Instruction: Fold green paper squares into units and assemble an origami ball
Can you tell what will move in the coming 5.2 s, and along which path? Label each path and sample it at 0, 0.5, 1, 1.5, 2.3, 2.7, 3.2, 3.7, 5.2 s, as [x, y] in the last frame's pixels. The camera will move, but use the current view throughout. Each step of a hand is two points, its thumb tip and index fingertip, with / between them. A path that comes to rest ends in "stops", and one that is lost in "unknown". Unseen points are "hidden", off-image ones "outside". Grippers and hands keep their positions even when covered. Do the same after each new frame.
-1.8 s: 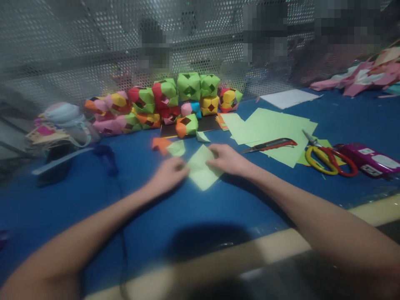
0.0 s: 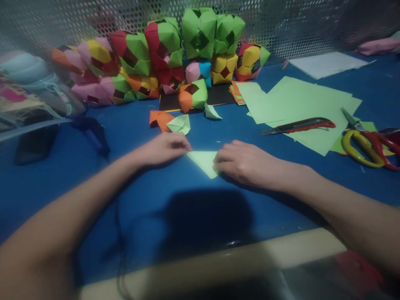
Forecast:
light green paper square: [208, 162] [208, 162] [209, 162] [209, 163] [210, 163] [210, 163] [210, 163] [213, 163] [203, 141]
left hand: [188, 152]/[189, 154] [187, 151]/[190, 154] [185, 151]/[189, 154] [186, 153]/[189, 154] [185, 151]/[189, 155] [193, 152]/[188, 156] [193, 150]/[194, 151] [205, 165]/[201, 168] [194, 143]/[191, 151]
right hand: [219, 168]/[219, 172] [220, 171]/[220, 174] [221, 174]/[227, 177] [222, 175]/[227, 179] [223, 176]/[229, 179] [222, 176]/[229, 180] [223, 176]/[229, 180] [223, 164]/[217, 168] [236, 136]/[219, 122]

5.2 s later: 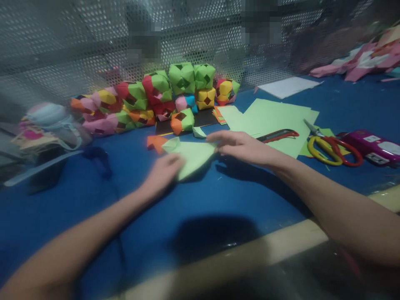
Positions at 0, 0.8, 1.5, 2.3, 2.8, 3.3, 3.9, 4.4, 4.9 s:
light green paper square: [193, 157] [198, 172] [205, 171] [204, 181] stops
left hand: [185, 160]/[184, 167] [189, 166]/[186, 168] [186, 170]/[189, 165] [187, 172]/[188, 174] [185, 173]/[188, 175] [185, 172]/[187, 174] [184, 172]/[187, 174] [192, 169]/[187, 174] [185, 169]/[191, 170]
right hand: [218, 152]/[204, 141] [203, 149]/[202, 151] [211, 166]/[210, 162] [211, 175]/[215, 179] [211, 179]/[219, 183] [211, 182]/[220, 185] [211, 183]/[221, 187] [218, 190]/[224, 190] [217, 187]/[221, 190]

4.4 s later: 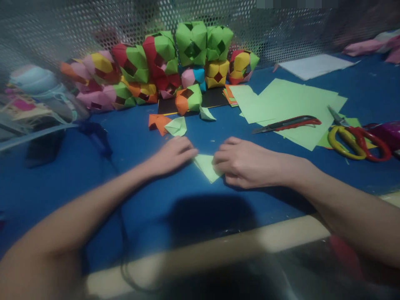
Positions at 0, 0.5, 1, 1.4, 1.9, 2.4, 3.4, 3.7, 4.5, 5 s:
light green paper square: [209, 167] [208, 167] [211, 166] [212, 166] [210, 156] [208, 159] [207, 163] [208, 162] [211, 167] [210, 161]
left hand: [196, 152]/[190, 158] [188, 152]/[195, 153] [187, 153]/[193, 159] [187, 156]/[195, 154] [195, 152]/[193, 155] [189, 156]/[191, 156] [183, 158]/[188, 165] [185, 163]/[187, 166] [202, 170]/[204, 163] [203, 170]/[193, 159]

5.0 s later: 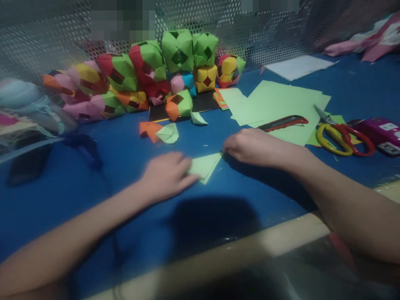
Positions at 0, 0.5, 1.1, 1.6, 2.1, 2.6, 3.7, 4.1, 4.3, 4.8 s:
light green paper square: [204, 167] [209, 173] [197, 160] [198, 157] [195, 162] [195, 162] [195, 166] [195, 156] [194, 162] [195, 164]
left hand: [198, 176]/[187, 166] [195, 178]/[196, 172] [177, 160]/[173, 165] [180, 160]/[178, 162] [186, 156]/[190, 155] [184, 153]/[189, 149] [179, 158]/[183, 155] [181, 149]/[178, 141] [185, 155]/[186, 151] [186, 158]/[188, 151]
right hand: [231, 148]/[231, 157] [229, 145]/[226, 152] [207, 135]/[209, 145] [209, 148]/[204, 148] [204, 147]/[209, 152] [204, 148]/[211, 153] [208, 161]/[211, 164] [203, 154]/[196, 147] [201, 157]/[197, 154] [204, 155]/[202, 157]

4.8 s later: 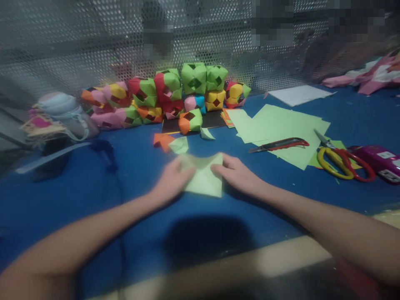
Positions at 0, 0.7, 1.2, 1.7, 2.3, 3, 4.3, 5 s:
light green paper square: [203, 175] [206, 184] [206, 186] [205, 188] [205, 193] [205, 189] stops
left hand: [196, 169]/[197, 163] [200, 174]/[204, 173] [204, 176]/[203, 181] [203, 172]/[204, 172] [201, 172]/[198, 176] [203, 176]/[201, 179] [202, 174]/[205, 177] [199, 178]/[206, 175]
right hand: [213, 167]/[210, 169] [211, 169]/[214, 173] [207, 170]/[211, 178] [209, 174]/[211, 180] [207, 179]/[210, 184] [208, 177]/[211, 181] [213, 172]/[205, 176] [216, 171]/[207, 179]

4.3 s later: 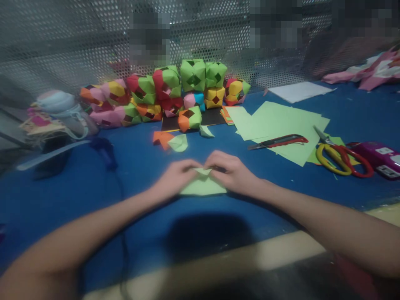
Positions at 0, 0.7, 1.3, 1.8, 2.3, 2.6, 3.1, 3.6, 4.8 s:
light green paper square: [203, 182] [205, 183] [203, 180] [202, 179] [202, 183] [204, 183] [202, 181] [205, 174] [209, 166]
left hand: [201, 171]/[205, 174] [199, 175]/[205, 172] [198, 173]/[204, 171] [201, 168]/[200, 175] [201, 173]/[204, 175] [200, 170]/[204, 174] [203, 172]/[203, 173] [201, 164]/[206, 164] [206, 164]/[209, 162]
right hand: [212, 168]/[205, 173] [215, 168]/[206, 176] [213, 170]/[201, 173] [209, 167]/[207, 170] [212, 170]/[204, 175] [212, 170]/[204, 175] [208, 171]/[203, 171] [212, 163]/[210, 168] [213, 156]/[213, 159]

